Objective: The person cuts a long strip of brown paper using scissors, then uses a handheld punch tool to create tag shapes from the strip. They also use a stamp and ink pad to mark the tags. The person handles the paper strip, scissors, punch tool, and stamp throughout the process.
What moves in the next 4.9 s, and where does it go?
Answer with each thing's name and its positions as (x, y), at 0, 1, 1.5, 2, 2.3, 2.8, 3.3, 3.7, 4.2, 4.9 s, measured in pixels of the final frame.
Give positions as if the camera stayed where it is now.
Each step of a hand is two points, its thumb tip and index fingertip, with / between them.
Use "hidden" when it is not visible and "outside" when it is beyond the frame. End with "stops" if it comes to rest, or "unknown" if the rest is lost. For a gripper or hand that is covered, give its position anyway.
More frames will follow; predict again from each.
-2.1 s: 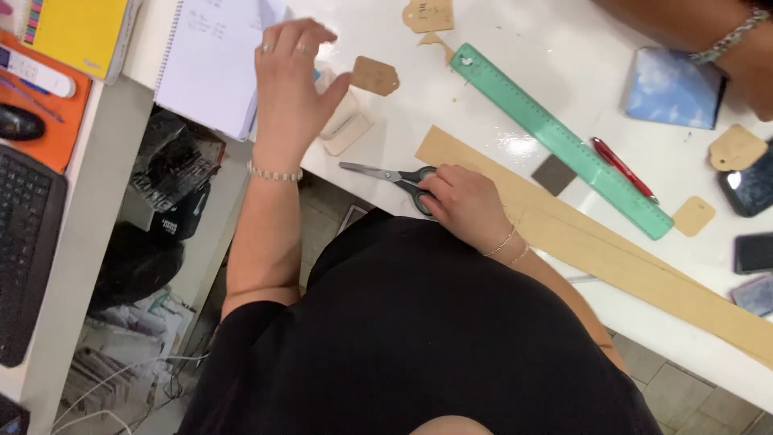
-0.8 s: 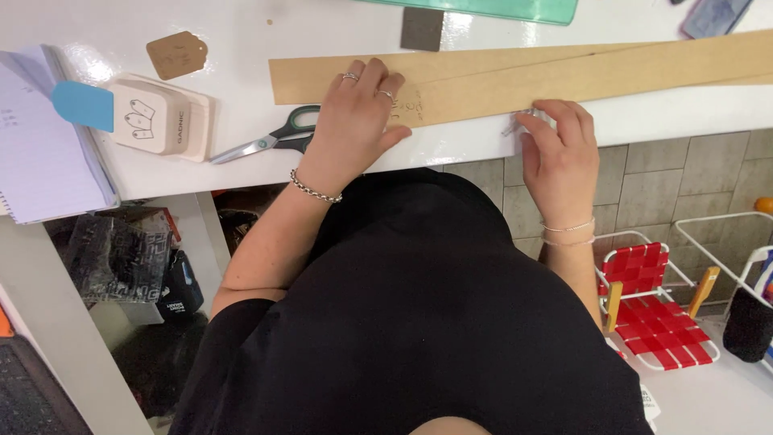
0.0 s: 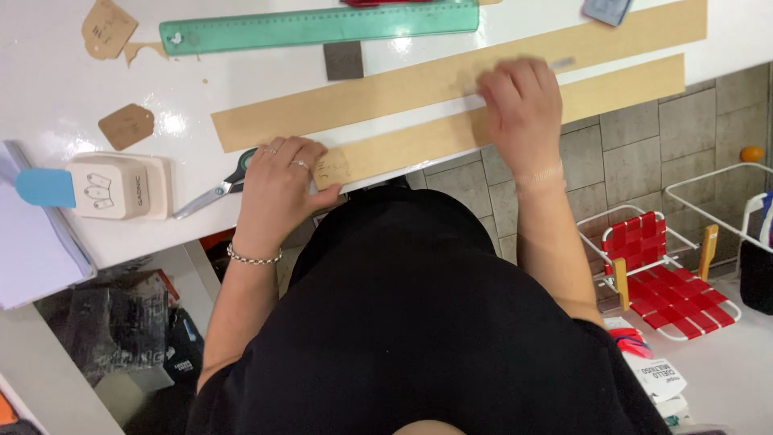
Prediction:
black and green scissors: (227, 186) (227, 186) (232, 189) (228, 177) (212, 138) (212, 73) (208, 79) stops
shorter brown paper strip with stamped end: (501, 123) (427, 151) (440, 145) (437, 139) (436, 132) (458, 121) (451, 124) (449, 125) (442, 125) (432, 134)
clear blue ballpoint pen: (525, 73) (508, 31) stops
left hand: (343, 182)/(321, 152) (281, 216)/(259, 192) (246, 211)/(219, 187) (233, 188)/(215, 173) (212, 153)/(196, 135) (206, 84)/(197, 63) (297, 179)/(266, 130) (300, 180)/(274, 148) (288, 175)/(272, 149) (320, 187)/(302, 145)
right hand: (479, 82)/(485, 83) (453, 152)/(465, 121) (453, 161)/(465, 123) (455, 152)/(463, 123) (460, 145)/(466, 123) (500, 121)/(489, 112) (506, 122)/(486, 105) (504, 122)/(484, 90) (508, 127)/(487, 95) (454, 137)/(455, 110)

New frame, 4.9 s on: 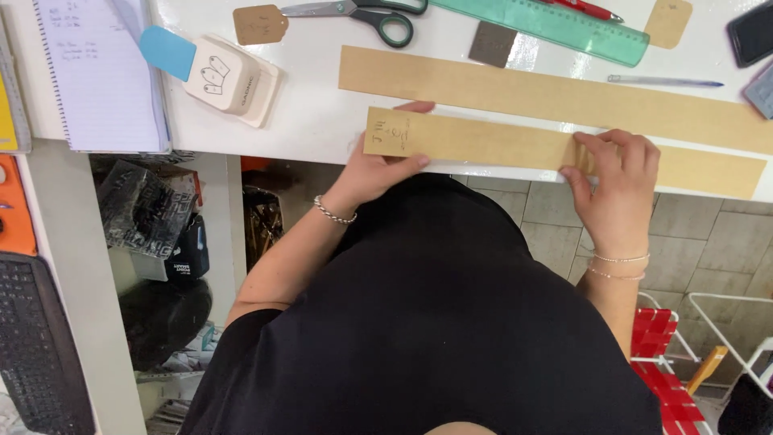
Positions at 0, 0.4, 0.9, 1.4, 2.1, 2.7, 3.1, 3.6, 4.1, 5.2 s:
shorter brown paper strip with stamped end: (562, 151) (493, 148) (233, 163) (277, 150) (429, 126) (430, 113) (504, 136) stops
left hand: (427, 157)/(426, 110) (386, 143)/(382, 100) (124, 177)/(91, 164) (163, 140)/(154, 120) (263, 103)/(264, 88) (289, 63)/(294, 47) (358, 144)/(371, 145) (713, 13)/outside outside outside
right hand: (564, 162)/(580, 137) (507, 173)/(523, 137) (461, 169)/(463, 158) (495, 166)/(497, 161) (615, 148)/(657, 143) (622, 156)/(657, 146) (762, 145)/outside outside outside outside

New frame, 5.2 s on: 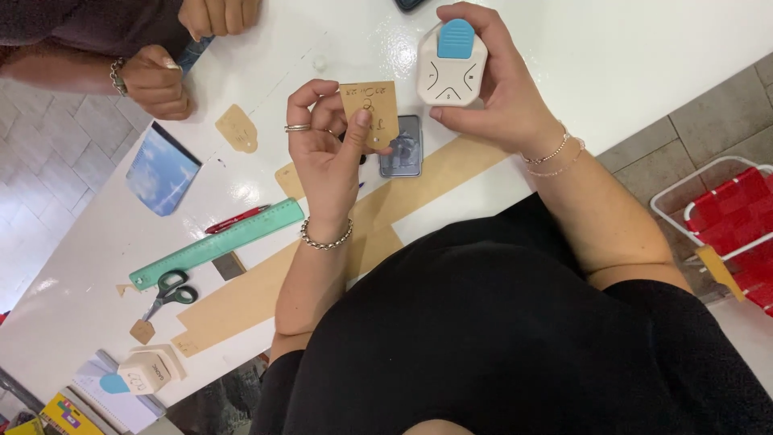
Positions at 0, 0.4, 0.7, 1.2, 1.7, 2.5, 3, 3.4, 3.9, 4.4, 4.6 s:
small white corner punch with blue lever: (452, 64) (457, 60) (458, 61) (460, 63) (458, 66) (459, 84) (450, 98) (451, 100) (450, 100) (453, 94) (454, 92)
large stamped brown paper tag: (370, 115) (377, 117) (381, 120) (385, 121) (384, 121) (388, 121) (386, 128) (392, 127) (384, 122) (357, 124) (367, 130)
left hand: (366, 113)/(333, 90) (382, 127)/(343, 95) (384, 130)/(347, 97) (386, 131)/(351, 98) (386, 134)/(349, 97) (385, 141)/(368, 108) (385, 143)/(374, 118) (391, 140)/(384, 116) (387, 137)/(369, 104) (357, 121)/(352, 113) (373, 129)/(375, 116)
right hand: (432, 111)/(443, 17) (437, 104)/(465, 14) (437, 105)/(466, 14) (439, 108)/(465, 19) (439, 110)/(464, 22) (455, 120)/(440, 30) (454, 102)/(426, 52) (458, 83)/(436, 72) (463, 80)/(431, 60) (463, 81)/(450, 62) (461, 82)/(447, 61)

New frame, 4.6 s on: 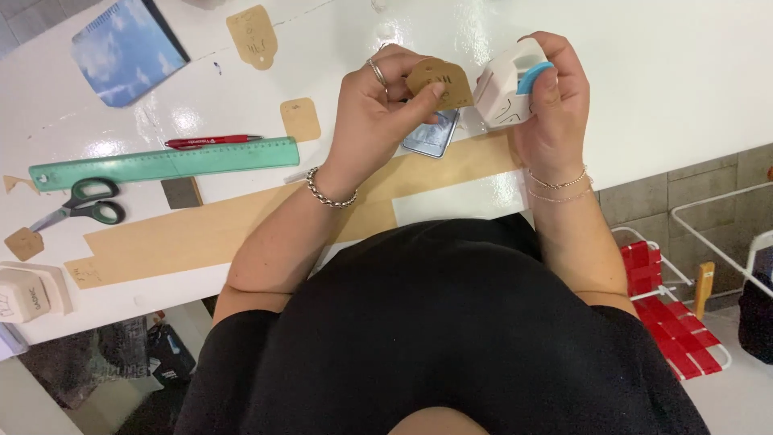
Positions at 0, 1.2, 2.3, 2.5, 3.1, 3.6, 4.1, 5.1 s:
small white corner punch with blue lever: (512, 83) (530, 78) (548, 63) (548, 63) (545, 66) (543, 63) (537, 60) (531, 63)
large stamped brown paper tag: (440, 85) (433, 77) (357, 10) (341, 6) (334, 9) stops
left hand: (439, 87)/(443, 74) (437, 81)/(423, 39) (331, 71)/(357, 33) (339, 62)/(356, 15) (378, 418)/(377, 371) outside/(387, 380) outside/(383, 379) outside/(388, 384)
right hand: (548, 72)/(524, 49) (547, 57)/(546, 25) (549, 36)/(559, 17) (551, 41)/(559, 19) (545, 40)/(554, 21) (542, 39)/(551, 21) (527, 48)/(548, 24) (517, 79)/(534, 26)

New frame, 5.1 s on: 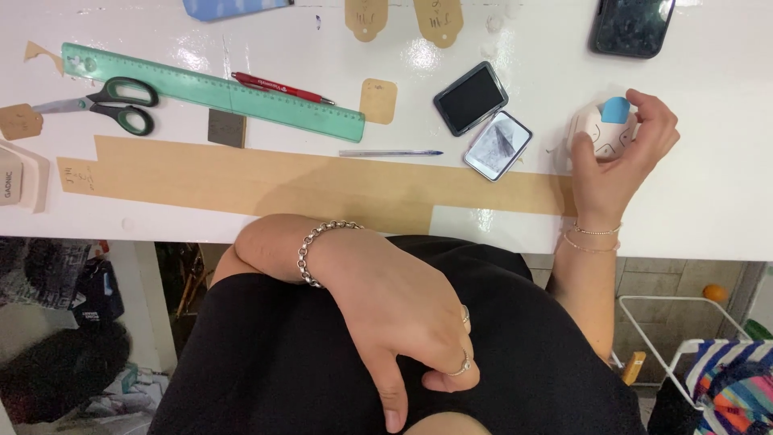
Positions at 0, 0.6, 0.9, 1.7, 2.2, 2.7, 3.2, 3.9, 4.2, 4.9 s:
shorter brown paper strip with stamped end: (242, 198) (242, 198) (242, 198) (242, 198) (242, 198) (250, 211) (259, 209) (283, 204) (297, 199) (337, 193)
small white corner punch with blue lever: (603, 129) (606, 127) (603, 123) (612, 109) hidden hidden hidden (610, 108) stops
left hand: (391, 429)/(422, 377) (389, 434)/(423, 382) outside/(417, 382) outside/(353, 381) (104, 227)/(66, 213) (129, 195)/(66, 184) (33, 227)/(21, 216) (19, 260)/(2, 250) (44, 247)/(15, 227) (151, 206)/(121, 184)
right hand: (590, 139)/(625, 99) (582, 118)/(628, 101) (579, 117)/(628, 99) (610, 106)/(632, 105) (383, 223)/(399, 214) (372, 233)/(405, 230) (457, 233)/(459, 235) (490, 232)/(503, 224) (503, 226)/(519, 216) (505, 226)/(525, 212)

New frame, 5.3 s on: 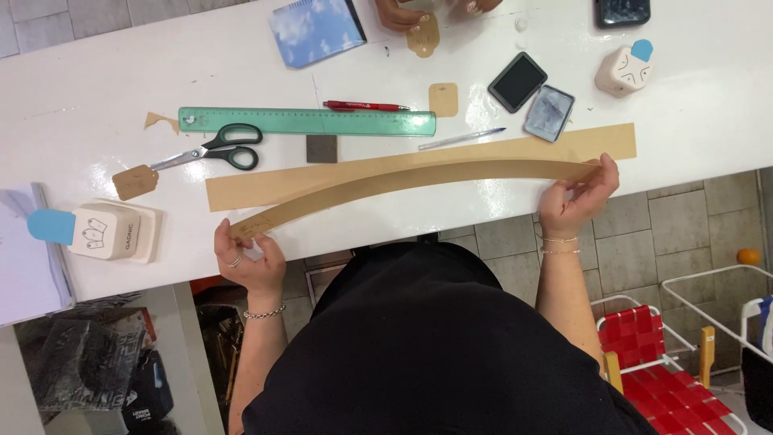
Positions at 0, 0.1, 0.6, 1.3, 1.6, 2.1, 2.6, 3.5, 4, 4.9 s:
black and green scissors: (208, 151) (208, 151) (208, 151) (208, 151) (208, 151) (248, 158) (362, 223) (353, 263) (426, 312) (449, 350)
shorter brown paper strip with stamped end: (417, 176) (417, 176) (439, 207) (418, 204) (418, 204) (418, 204) (425, 201) (343, 224) (368, 250) (315, 334)
left hand: (253, 239)/(224, 221) (255, 239)/(223, 222) (263, 236)/(230, 210) (260, 268)/(233, 230) (202, 206)/(190, 186) (182, 178)/(199, 183) (250, 261)/(232, 255) (336, 274)/(339, 263) (351, 297)/(362, 275) (355, 386)/(347, 351)
right hand: (570, 183)/(607, 156) (567, 185)/(607, 154) (623, 191)/(670, 167) (592, 200)/(585, 161) (509, 185)/(500, 165) (350, 234)/(337, 221) (350, 233)/(364, 228) (347, 281)/(347, 266) (411, 312)/(390, 302) (421, 372)/(428, 340)

